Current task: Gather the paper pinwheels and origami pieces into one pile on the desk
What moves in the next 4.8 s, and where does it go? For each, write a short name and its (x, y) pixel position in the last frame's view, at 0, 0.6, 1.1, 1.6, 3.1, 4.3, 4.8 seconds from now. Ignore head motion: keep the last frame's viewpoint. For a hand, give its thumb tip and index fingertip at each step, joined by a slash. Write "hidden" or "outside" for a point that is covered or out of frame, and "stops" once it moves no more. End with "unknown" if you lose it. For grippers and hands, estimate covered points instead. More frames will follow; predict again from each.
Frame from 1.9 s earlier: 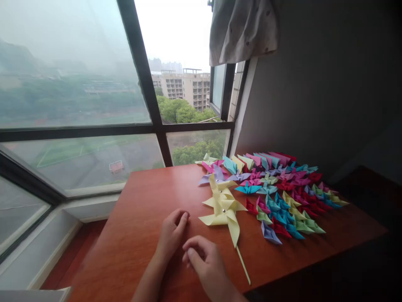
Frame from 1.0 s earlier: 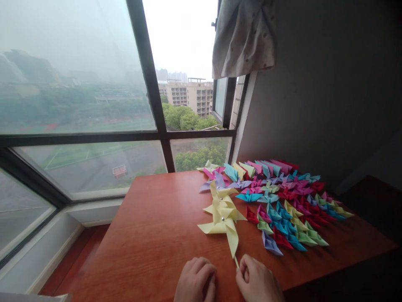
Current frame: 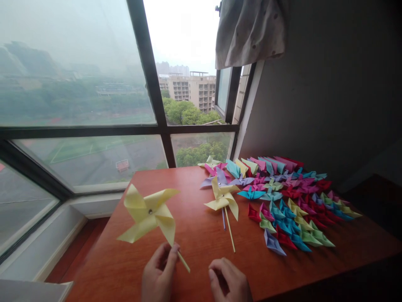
yellow paper pinwheel: (150, 213) (162, 181) (152, 181) hidden (143, 182) stops
yellow paper pinwheel: (223, 196) (223, 195) (219, 197) (215, 197) (170, 168) stops
lavender paper pinwheel: (215, 179) (215, 179) (215, 179) (215, 179) (208, 191) (140, 206) (122, 216)
left hand: (181, 247)/(178, 258) (149, 202)/(150, 209) (138, 201)/(137, 202) unknown
right hand: (214, 269)/(211, 278) (233, 232)/(232, 237) (233, 235)/(233, 240) (229, 238)/(230, 244) (212, 234)/(213, 233) (212, 229)/(213, 229) (220, 195)/(222, 196)

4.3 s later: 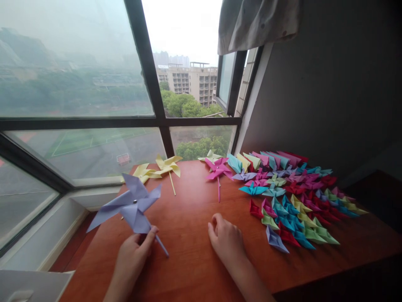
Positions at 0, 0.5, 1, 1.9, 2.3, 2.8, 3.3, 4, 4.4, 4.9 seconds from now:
lavender paper pinwheel: (135, 202) (117, 212) (116, 216) stops
pink paper pinwheel: (217, 169) (217, 168) (200, 165) (188, 168) stops
light green paper pinwheel: (211, 157) (211, 157) (211, 157) (211, 158) (165, 169) (156, 179) (164, 171) (125, 193) (128, 190) (128, 190)
left hand: (159, 227)/(154, 244) (131, 248)/(127, 261) (157, 237)/(154, 247) (190, 235)/(192, 238) (194, 242)/(198, 245) (198, 248)/(201, 253) (198, 246)/(201, 252) (196, 248)/(202, 250) (198, 243)/(202, 247) (202, 242)/(203, 246)
right hand: (212, 225)/(212, 225) (220, 191)/(223, 191) (209, 192)/(210, 193) (221, 179)/(219, 179) (200, 194)/(198, 194) (195, 201)/(191, 201) (198, 197)/(195, 195) (173, 205)/(172, 205) (216, 220)/(209, 219) (231, 245)/(222, 243)

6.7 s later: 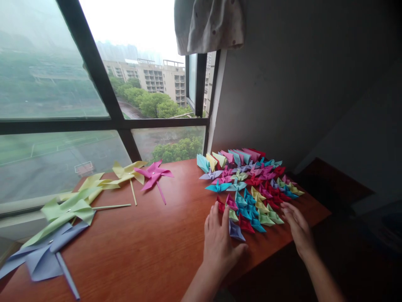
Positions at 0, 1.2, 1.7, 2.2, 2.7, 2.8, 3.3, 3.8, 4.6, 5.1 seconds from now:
bunch of multicolored origami boats: (252, 215) (247, 223) (246, 225) (246, 225) (244, 226) (242, 225) (167, 209) (143, 214) stops
left hand: (240, 247)/(229, 206) (245, 247)/(240, 210) (250, 259)/(241, 213) (245, 257)/(242, 213) (238, 243)/(240, 212) (237, 242)/(237, 211) (165, 215)/(160, 199) (151, 251)/(148, 227) (144, 231)/(147, 216) (213, 211)/(216, 195)
right hand: (285, 209)/(282, 203) (256, 213)/(253, 205) (249, 216)/(248, 205) (249, 215)/(248, 202) (247, 215)/(245, 204) (246, 214)/(244, 203) (181, 193)/(183, 185) (196, 197)/(195, 190) (190, 216)/(185, 211) unknown

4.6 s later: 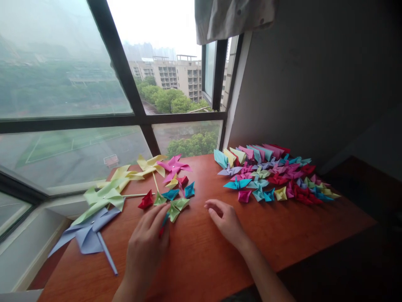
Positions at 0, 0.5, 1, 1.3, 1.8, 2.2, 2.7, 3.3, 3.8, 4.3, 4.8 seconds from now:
bunch of red, blue and green origami boats: (307, 193) (307, 193) (301, 191) (302, 190) (290, 198) (278, 207) (271, 210) (263, 214) (253, 213) (194, 194) (173, 192)
left hand: (169, 221)/(171, 207) (235, 208)/(237, 192) (247, 216)/(252, 199) (252, 216)/(257, 199) (259, 226)/(264, 205) (260, 235)/(262, 209) (268, 243)/(266, 211) (261, 238)/(267, 208) (257, 224)/(257, 206) (202, 198)/(200, 192) (180, 196)/(179, 191)

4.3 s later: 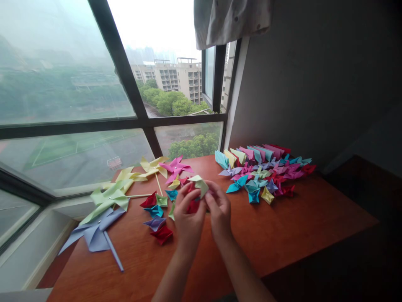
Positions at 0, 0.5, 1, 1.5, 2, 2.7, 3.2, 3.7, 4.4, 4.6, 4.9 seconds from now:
bunch of red, blue and green origami boats: (195, 194) (176, 192) (172, 196) stops
bunch of lavender, yellow, pink and teal origami boats: (265, 192) (265, 192) (265, 192) (265, 192) (266, 192) (266, 193) (265, 193) (268, 201) (242, 206) (198, 194) (156, 189)
left hand: (202, 197)/(201, 192) (182, 195)/(181, 191) (236, 214)/(244, 204) (252, 216)/(259, 201) (254, 218)/(261, 204) (256, 220)/(262, 206) (256, 218)/(262, 202) (267, 227)/(269, 205) (235, 216)/(243, 203) (193, 205)/(198, 192) (144, 201)/(146, 191)
right hand: (207, 193)/(205, 184) (258, 194)/(256, 187) (288, 186)/(288, 186) (277, 189)/(278, 189) (274, 187)/(275, 190) (273, 190)/(274, 194) (270, 189)/(272, 191) (272, 196)/(273, 200) (242, 194)/(239, 193) (200, 181)/(199, 181) (170, 175)/(173, 167)

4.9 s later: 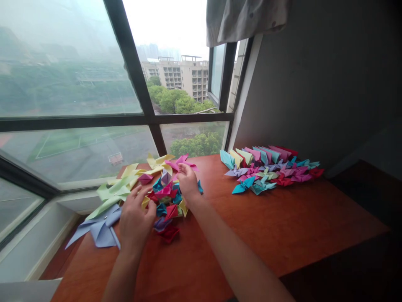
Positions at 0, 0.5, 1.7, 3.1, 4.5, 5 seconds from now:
light blue origami boat: (259, 187) (259, 187) (259, 187) (239, 200) hidden hidden
left hand: (152, 198)/(153, 188) (190, 219)/(195, 208) (248, 186)/(241, 178) (170, 195)/(168, 188) (229, 199)/(230, 182) (248, 192)/(244, 172)
right hand: (178, 173)/(180, 165) (232, 193)/(232, 188) (265, 183)/(267, 173) (249, 207)/(246, 208) (271, 191)/(268, 183) (288, 176)/(289, 166)

